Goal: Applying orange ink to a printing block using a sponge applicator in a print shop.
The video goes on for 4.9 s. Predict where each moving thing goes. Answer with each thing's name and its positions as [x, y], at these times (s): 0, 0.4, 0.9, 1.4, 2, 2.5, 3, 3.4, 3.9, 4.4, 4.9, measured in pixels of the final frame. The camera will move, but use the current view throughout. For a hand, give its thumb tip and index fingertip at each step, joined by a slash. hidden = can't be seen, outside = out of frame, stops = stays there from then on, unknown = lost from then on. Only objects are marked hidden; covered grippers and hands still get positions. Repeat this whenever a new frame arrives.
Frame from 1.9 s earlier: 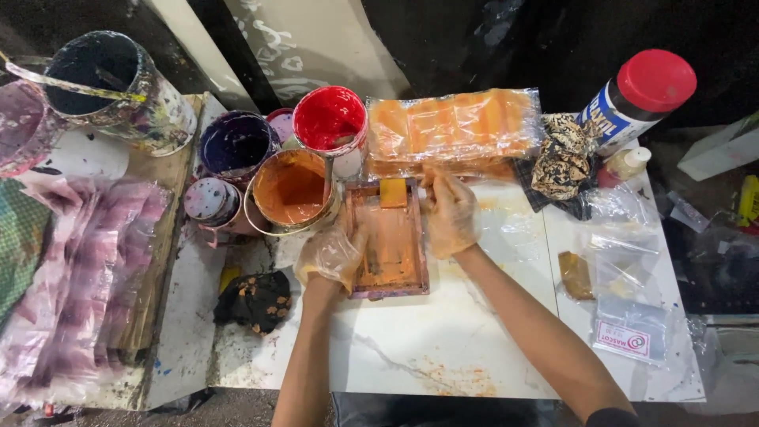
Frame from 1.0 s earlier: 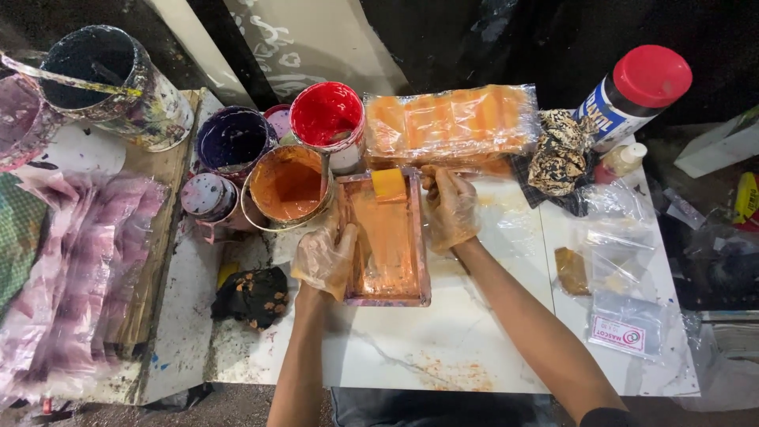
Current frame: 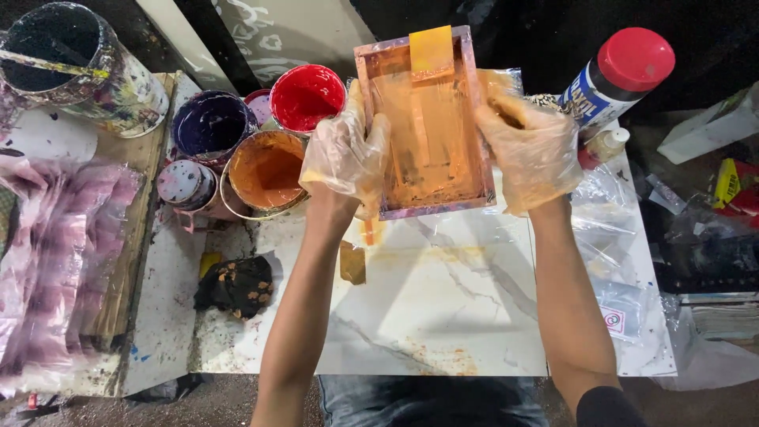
small wooden screen-printing frame: [425, 125] [424, 148] [416, 214] [399, 222] stops
yellow-orange square applicator: [432, 53] [434, 85] [424, 165] [406, 174] [407, 174] [407, 174] [407, 174] [407, 174] [404, 174] [403, 177] [402, 202]
left hand: [373, 119]/[354, 78] [377, 139]/[353, 93] [368, 173]/[369, 167] [339, 183]/[336, 180] [336, 176]/[331, 185] [350, 245]/[339, 231] [332, 249]/[335, 225] [325, 262]/[342, 250] [374, 164]/[368, 167] [376, 203]/[375, 172] [373, 191]/[365, 181]
right hand: [484, 107]/[484, 119] [475, 149]/[493, 166] [455, 209]/[454, 214] [432, 225]/[439, 226] [428, 225]/[439, 228] [447, 230]/[429, 214] [458, 248]/[428, 215] [435, 210]/[446, 203] [418, 173]/[411, 162] [412, 179]/[414, 176] [428, 217]/[427, 220]

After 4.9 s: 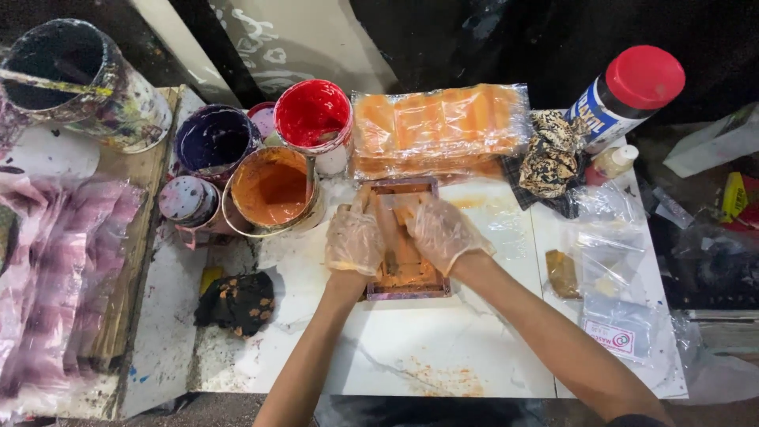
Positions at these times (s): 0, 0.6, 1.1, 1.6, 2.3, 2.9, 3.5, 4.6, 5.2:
yellow-orange square applicator: [407, 217] [405, 202] [408, 268] [405, 195] [424, 242] [407, 200] [417, 255] [418, 245] [408, 242]
left hand: [378, 206]/[370, 196] [374, 227]/[376, 193] [376, 219]/[376, 191] [372, 228]/[374, 191] [378, 229]/[377, 192] [373, 224]/[372, 194] stops
right hand: [433, 232]/[432, 235] [411, 213]/[409, 208] [426, 284]/[429, 288] [414, 213]/[409, 211] [419, 246]/[414, 253] [416, 205]/[415, 206] [441, 250]/[441, 252] [454, 254]/[426, 249] [441, 270]/[418, 246]

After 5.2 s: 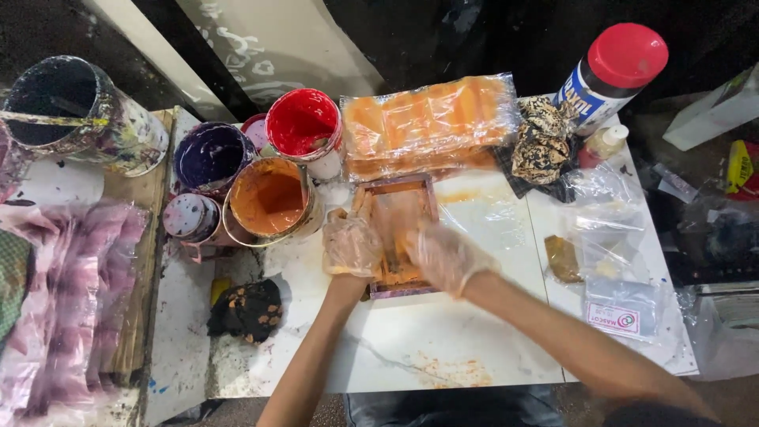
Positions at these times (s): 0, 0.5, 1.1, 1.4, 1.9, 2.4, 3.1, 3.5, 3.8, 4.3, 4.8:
yellow-orange square applicator: [406, 241] [404, 200] [403, 268] [396, 195] [407, 267] [397, 194] [406, 229] [382, 194] [389, 227] [399, 196] [400, 217]
left hand: [367, 224]/[369, 196] [363, 220]/[366, 193] [365, 215]/[367, 192] [366, 209]/[367, 187] [369, 219]/[370, 192] [365, 224]/[368, 192] [367, 220]/[368, 191] [364, 214]/[351, 186] [368, 205]/[343, 194] [368, 213]/[356, 186] [365, 214]/[357, 189]
right hand: [439, 266]/[416, 245] [417, 202]/[416, 201] [414, 275]/[416, 279] [410, 202]/[411, 209] [439, 280]/[429, 281] [405, 203]/[405, 202] [419, 240]/[418, 242] [394, 198]/[399, 202] [417, 228]/[414, 229] [398, 202]/[406, 201] [447, 231]/[421, 228]

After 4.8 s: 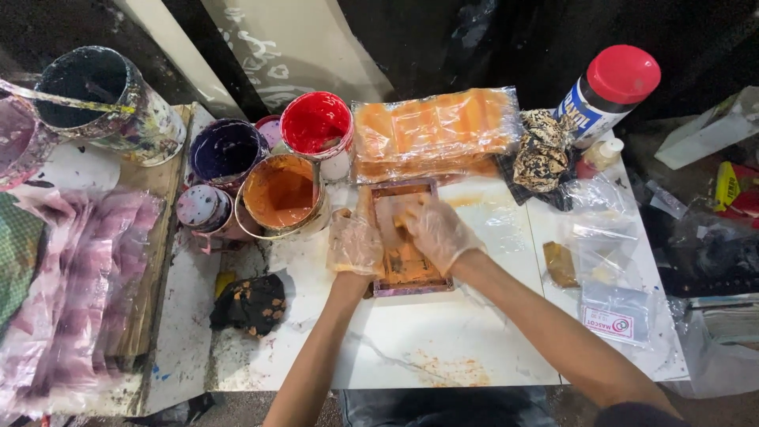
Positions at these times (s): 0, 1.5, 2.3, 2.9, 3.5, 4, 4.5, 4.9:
small wooden screen-printing frame: [407, 236] [410, 239] [407, 239] [410, 236] [480, 200] [442, 230] stops
yellow-orange square applicator: [404, 222] [411, 187] [411, 187] [413, 182] [494, 145] [444, 173] [444, 184] [444, 184]
left hand: [369, 219]/[363, 194] [369, 216]/[370, 197] [358, 221]/[349, 200] stops
right hand: [450, 238]/[424, 234] [445, 213]/[439, 207] [428, 234]/[439, 215] [437, 226]/[442, 214] [518, 193]/[519, 186] [466, 216]/[468, 202] [465, 219]/[475, 214] [463, 225]/[476, 222]

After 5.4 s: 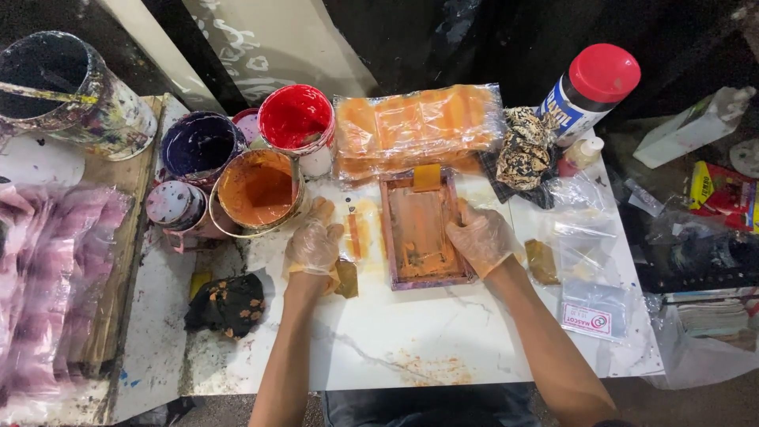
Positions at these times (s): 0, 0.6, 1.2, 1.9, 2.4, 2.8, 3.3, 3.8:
yellow-orange square applicator: [427, 178] [427, 178] [427, 178] [427, 178] [427, 178] [427, 178] [425, 181] [424, 206]
left hand: [341, 221]/[335, 201] [340, 224]/[331, 202] [338, 224]/[330, 203] [339, 223]/[334, 204] [341, 220]/[333, 206] [359, 217]/[360, 201] [410, 275]/[388, 202] [403, 267]/[389, 202]
right hand: [447, 218]/[458, 216] [451, 222]/[461, 221] [451, 223]/[464, 230] [454, 222]/[461, 224] [458, 209]/[466, 209] [468, 200]/[469, 190] [439, 192]/[429, 174] [440, 228]/[442, 224]

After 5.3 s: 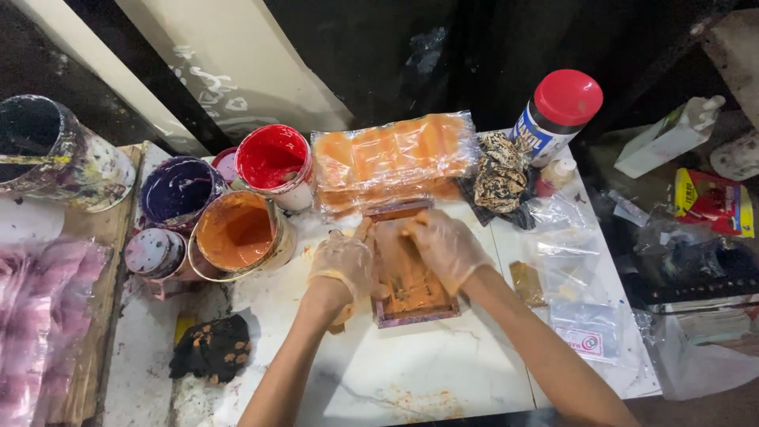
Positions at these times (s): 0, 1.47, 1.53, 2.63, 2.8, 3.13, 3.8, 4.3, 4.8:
yellow-orange square applicator: [408, 228] [407, 265] [408, 275] [415, 290] [417, 273] [405, 217] [418, 270] [401, 251] [407, 262]
left hand: [372, 284]/[376, 230] [391, 296]/[372, 233] [387, 293]/[371, 236] [385, 282]/[376, 230] [386, 288]/[374, 235] [389, 292]/[372, 233] [391, 298]/[371, 235] [373, 280]/[373, 241] [387, 286]/[374, 228]
right hand: [414, 238]/[410, 238] [446, 291]/[424, 286] [448, 297]/[427, 292] [495, 332]/[432, 279] [441, 286]/[411, 282] [415, 230]/[418, 234] [433, 290]/[427, 287] [417, 274]/[411, 266] [440, 284]/[404, 260]

